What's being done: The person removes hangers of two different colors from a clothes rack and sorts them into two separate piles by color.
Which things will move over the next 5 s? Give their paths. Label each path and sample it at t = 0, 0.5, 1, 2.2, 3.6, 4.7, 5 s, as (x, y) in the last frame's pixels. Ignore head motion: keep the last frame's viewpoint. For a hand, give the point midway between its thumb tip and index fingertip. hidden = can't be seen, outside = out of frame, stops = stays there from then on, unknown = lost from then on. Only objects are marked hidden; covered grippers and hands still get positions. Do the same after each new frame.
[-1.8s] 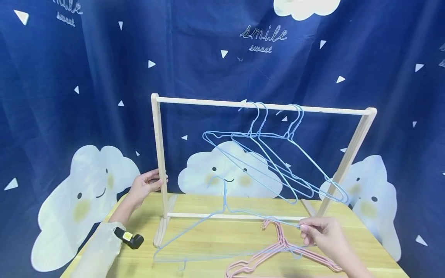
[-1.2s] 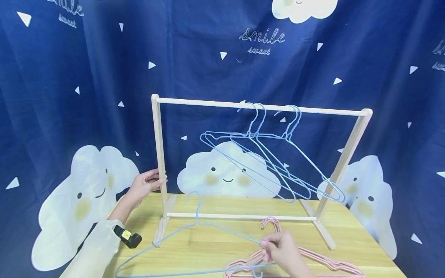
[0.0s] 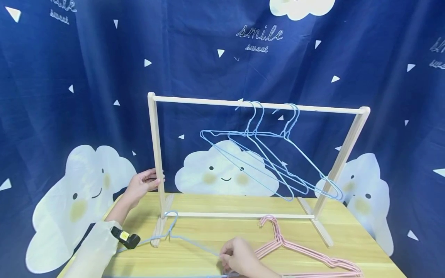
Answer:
blue wire hanger with small strap hooks: (170, 253) (170, 254) (179, 256) (183, 256) (192, 256) stops
stack of pink wire hangers: (284, 256) (284, 256) (289, 259) (304, 262) stops
right hand: (219, 262) (218, 268) (231, 271) (235, 267) (244, 243) (276, 174) (278, 170)

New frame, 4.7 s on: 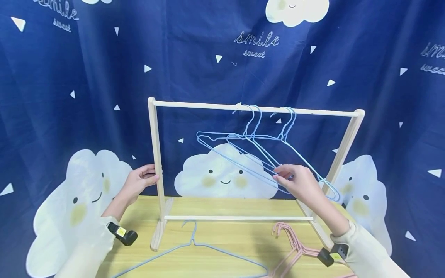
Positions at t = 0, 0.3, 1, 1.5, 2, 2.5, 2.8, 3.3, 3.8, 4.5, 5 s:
light blue wire hanger: (243, 155) (243, 155) (245, 156) (247, 156) (245, 151) (242, 150) (241, 152) (238, 143) (226, 144) (229, 156) (231, 181)
right hand: (274, 176) (275, 171) (278, 169) (282, 164) (283, 160) (280, 159) (278, 160) (275, 156) (259, 159) (269, 173) (272, 194)

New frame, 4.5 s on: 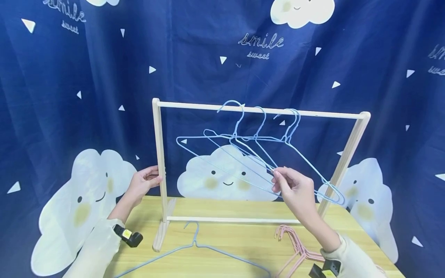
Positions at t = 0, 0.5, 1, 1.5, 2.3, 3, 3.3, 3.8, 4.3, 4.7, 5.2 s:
light blue wire hanger: (232, 158) (234, 182) (231, 208) (228, 224) (216, 243) (204, 253) (204, 255) (201, 259) (201, 261) stops
right hand: (273, 175) (275, 196) (273, 215) (268, 229) (254, 243) (243, 250) (242, 251) (238, 253) (238, 256) (238, 258) (236, 262)

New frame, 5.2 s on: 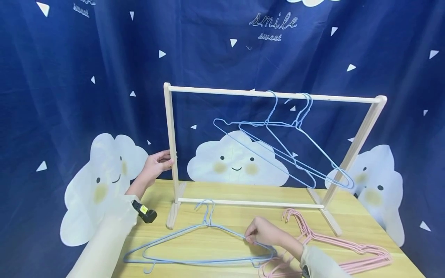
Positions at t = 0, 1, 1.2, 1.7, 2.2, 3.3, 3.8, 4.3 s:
blue wire hanger with notched shoulders: (266, 145) (266, 145) (266, 145) (266, 145) (266, 145) (267, 146) (269, 146) (273, 137)
right hand: (245, 242) (244, 238) (243, 238) (243, 235) (254, 186) (293, 158) (295, 157) (299, 148)

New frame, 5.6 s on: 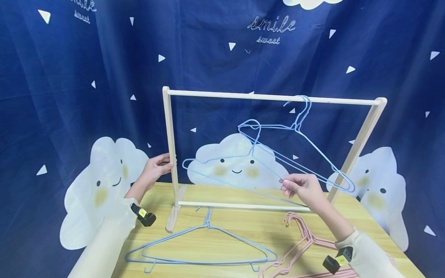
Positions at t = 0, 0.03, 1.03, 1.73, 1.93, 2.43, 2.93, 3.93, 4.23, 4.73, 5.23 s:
blue wire hanger with notched shoulders: (250, 175) (250, 176) (234, 209) (226, 233) (224, 237) (220, 244) (218, 246) (214, 249) stops
right hand: (281, 184) (280, 185) (267, 213) (259, 233) (255, 236) (251, 243) (249, 248) (244, 253) (244, 249) (245, 251) (245, 247)

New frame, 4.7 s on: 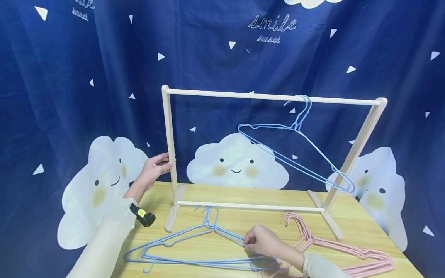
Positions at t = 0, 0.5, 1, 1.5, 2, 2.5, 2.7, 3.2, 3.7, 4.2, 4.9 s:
blue wire hanger: (293, 147) (293, 147) (293, 147) (293, 147) (293, 147) (293, 147) (294, 147) (294, 148) (291, 142) (279, 141) (267, 144)
right hand: (244, 251) (244, 247) (255, 209) (291, 159) (322, 150) (324, 156) (324, 157) (327, 154) (324, 149) (310, 146) (300, 148)

